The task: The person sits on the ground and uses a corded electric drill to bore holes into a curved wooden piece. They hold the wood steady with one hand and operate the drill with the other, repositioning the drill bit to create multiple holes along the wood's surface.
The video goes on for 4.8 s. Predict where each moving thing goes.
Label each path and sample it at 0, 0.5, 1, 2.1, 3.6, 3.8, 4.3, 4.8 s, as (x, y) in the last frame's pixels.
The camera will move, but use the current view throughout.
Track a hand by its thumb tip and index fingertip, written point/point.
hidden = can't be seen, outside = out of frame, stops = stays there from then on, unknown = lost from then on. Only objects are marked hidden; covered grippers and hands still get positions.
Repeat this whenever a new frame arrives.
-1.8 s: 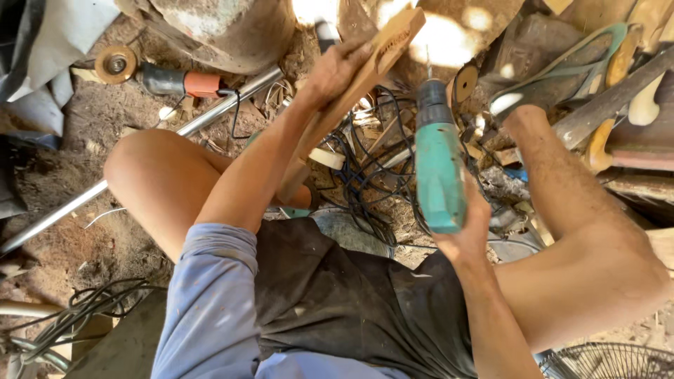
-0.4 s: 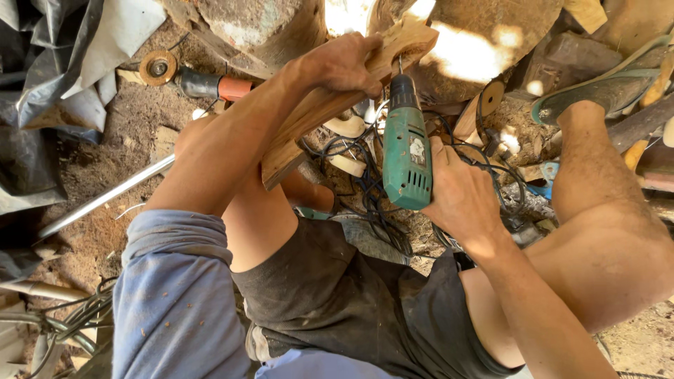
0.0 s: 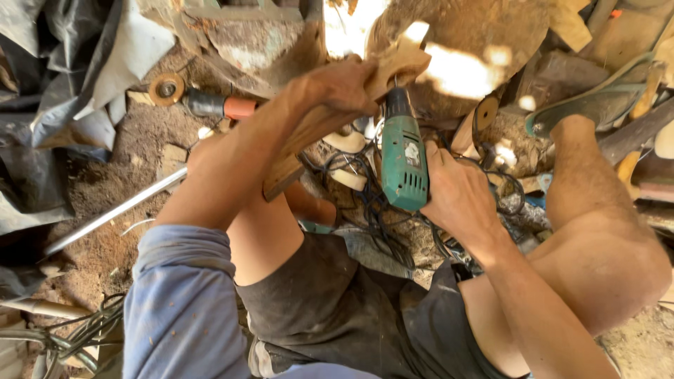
green corded electric drill: (403, 155) (399, 158) (410, 149) (402, 159) (410, 149) (408, 153) (426, 152) (407, 161)
curved wooden piece: (332, 116) (380, 69) (376, 63) (377, 61) (379, 70) (379, 71) (367, 76) (384, 73)
left hand: (372, 112)/(371, 75) (365, 95)/(363, 58) (359, 92)/(364, 55) (355, 95)/(363, 61) (358, 99)/(366, 51) (354, 102)/(363, 60) (343, 104)/(357, 76) (366, 103)/(370, 75)
right hand: (420, 191)/(432, 140) (436, 188)/(433, 139) (427, 194)/(439, 135) (415, 205)/(431, 143) (424, 195)/(435, 138) (433, 194)/(439, 139) (449, 186)/(449, 140) (419, 212)/(436, 150)

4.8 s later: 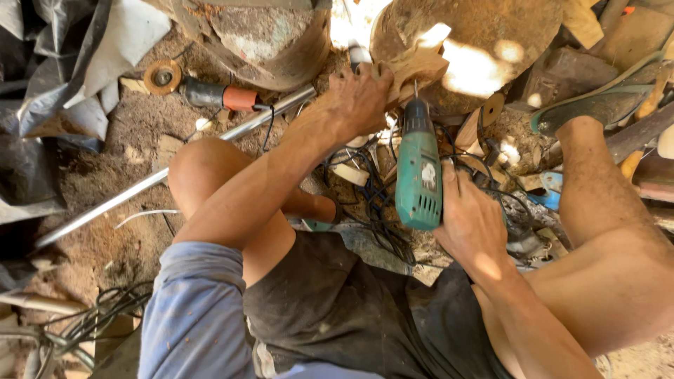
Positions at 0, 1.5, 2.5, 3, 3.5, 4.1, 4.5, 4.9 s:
green corded electric drill: (419, 172) (497, 137) (474, 154) (442, 166) (431, 177) (418, 180) (415, 164) (418, 167)
curved wooden piece: (396, 80) (367, 93) (397, 91) (389, 85) (395, 83) (401, 83) stops
left hand: (377, 110)/(382, 82) (360, 115)/(380, 73) (383, 119)/(391, 90) (381, 113)/(384, 76) (382, 112)/(387, 79) (383, 106)/(390, 68) (385, 108)/(392, 65) (385, 111)/(392, 74)
right hand: (428, 224)/(450, 163) (497, 162)/(480, 158) (462, 195)/(471, 168) (456, 194)/(459, 167) (433, 223)/(456, 168) (432, 222)/(448, 173) (441, 203)/(449, 159) (439, 209)/(450, 162)

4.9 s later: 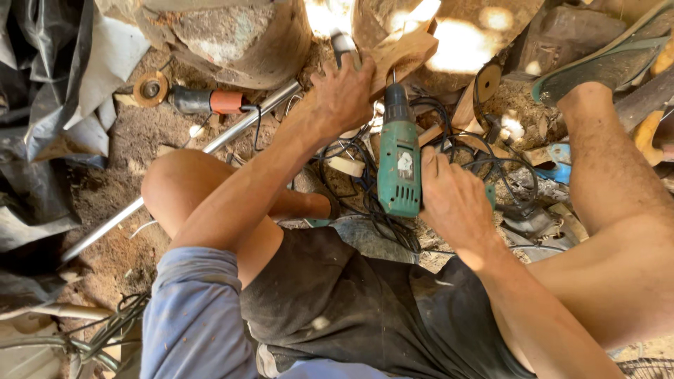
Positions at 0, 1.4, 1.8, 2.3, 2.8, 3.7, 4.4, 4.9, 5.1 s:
green corded electric drill: (399, 159) (486, 128) (487, 126) (482, 127) (476, 130) (451, 146) (597, 124) (639, 115) (631, 102)
curved wooden piece: (377, 65) (353, 85) (352, 82) (367, 80) (374, 72) (390, 72) (401, 43) (414, 89) (414, 98)
left hand: (364, 101)/(368, 59) (353, 104)/(365, 60) (356, 106)/(368, 59) (362, 103)/(371, 62) (358, 102)/(370, 61) (380, 106)/(382, 80) (406, 84)/(381, 35) (395, 68)/(435, 74) (407, 47)/(417, 62)
right hand: (427, 200)/(432, 150) (474, 163)/(461, 149) (478, 156)/(460, 148) (472, 157)/(456, 149) (463, 156)/(447, 147) (437, 190)/(449, 162) (538, 180)/(554, 157) (573, 150)/(595, 113) (564, 142)/(587, 110)

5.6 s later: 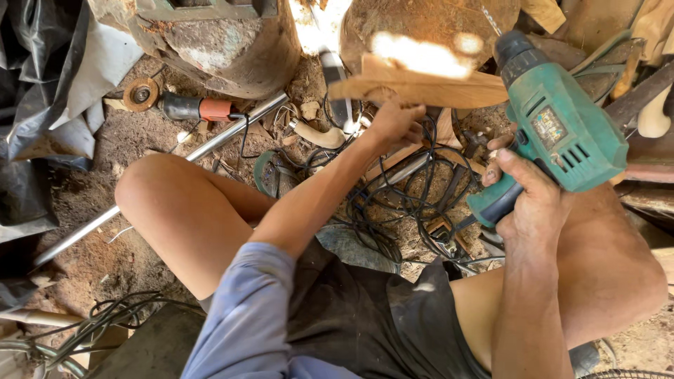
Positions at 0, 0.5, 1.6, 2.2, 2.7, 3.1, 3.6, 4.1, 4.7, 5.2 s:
green corded electric drill: (556, 120) (492, 135) (358, 197) (364, 172) (380, 182) (440, 150) (450, 148) (458, 156) (445, 148) (442, 153)
curved wooden piece: (423, 89) (441, 94) (379, 45) (372, 39) (371, 40) (375, 51) (395, 63) (368, 50) (397, 69) (407, 70)
left hand: (417, 98)/(420, 100) (396, 106)/(390, 94) (340, 71)/(334, 68) (330, 62)/(315, 55) (323, 59)/(328, 64) (322, 64)/(327, 65) (326, 71)/(326, 60) (321, 57)/(330, 63) (333, 72)/(330, 80) (337, 73)/(335, 81)
right hand: (503, 152)/(523, 123) (454, 175)/(475, 145) (375, 232)/(381, 186) (399, 203)/(392, 158) (400, 235)/(400, 179) (422, 192)/(416, 171) (452, 177)/(430, 167) (452, 193)/(433, 175) (443, 176)/(424, 168) (442, 177)/(423, 169)

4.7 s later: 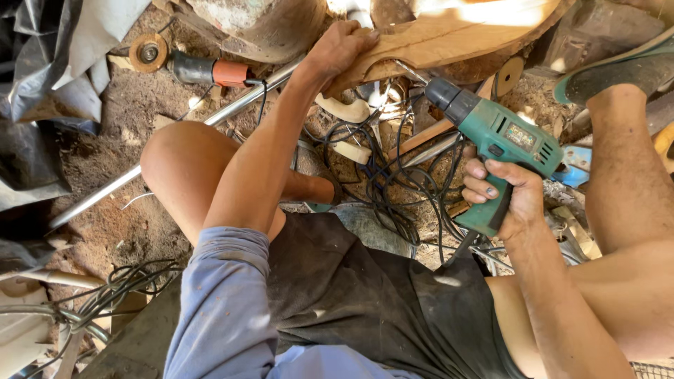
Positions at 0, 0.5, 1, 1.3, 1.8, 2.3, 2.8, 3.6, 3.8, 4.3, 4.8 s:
green corded electric drill: (500, 135) (494, 140) (488, 138) (489, 142) (485, 145) (447, 160) (422, 158) (424, 149) (426, 152) (427, 166) (496, 164)
curved wooden piece: (448, 40) (459, 42) (456, 44) (463, 29) outside outside outside outside outside (445, 19) (448, 21)
left hand: (375, 38)/(370, 48) (381, 39)/(374, 49) (380, 38)/(376, 52) (390, 29)/(389, 45) (406, 22)/(409, 31) (375, 8)/(376, 18) (385, 4)/(370, 2) (367, 8)/(369, 15) (365, 13)/(366, 19) (369, 33)/(373, 39) (370, 35)/(375, 46)
right hand: (495, 166)/(471, 155) (492, 166)/(468, 156) (487, 161)/(463, 152) (483, 164)/(462, 152) (450, 176)/(448, 151) (452, 196)/(463, 155) (430, 206)/(452, 148) (440, 191)/(454, 129) (455, 194)/(459, 137) (463, 193)/(457, 151) (467, 201)/(475, 168)

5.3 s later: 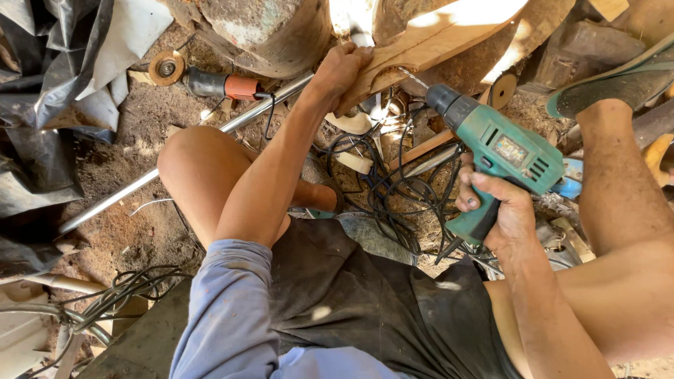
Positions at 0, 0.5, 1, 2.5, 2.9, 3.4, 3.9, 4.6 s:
green corded electric drill: (497, 147) (495, 146) (477, 138) (441, 191) (427, 170) (438, 166) (431, 171) (528, 145)
curved wooden piece: (437, 40) (441, 44) (437, 26) (463, 36) (464, 28) (455, 48) (462, 36) (436, 11)
left hand: (369, 50)/(372, 55) (373, 55)/(378, 63) (387, 57)/(384, 61) (399, 50)/(399, 58) (405, 51)/(402, 51) (390, 45)/(390, 54) (404, 48)/(398, 50) (384, 58)/(383, 50)
right hand: (478, 181)/(466, 161) (485, 169)/(466, 159) (458, 165)/(446, 151) (444, 229)/(472, 174) (449, 219)/(460, 165) (471, 202)/(468, 149) (451, 216)/(460, 157) (504, 183)/(522, 164)

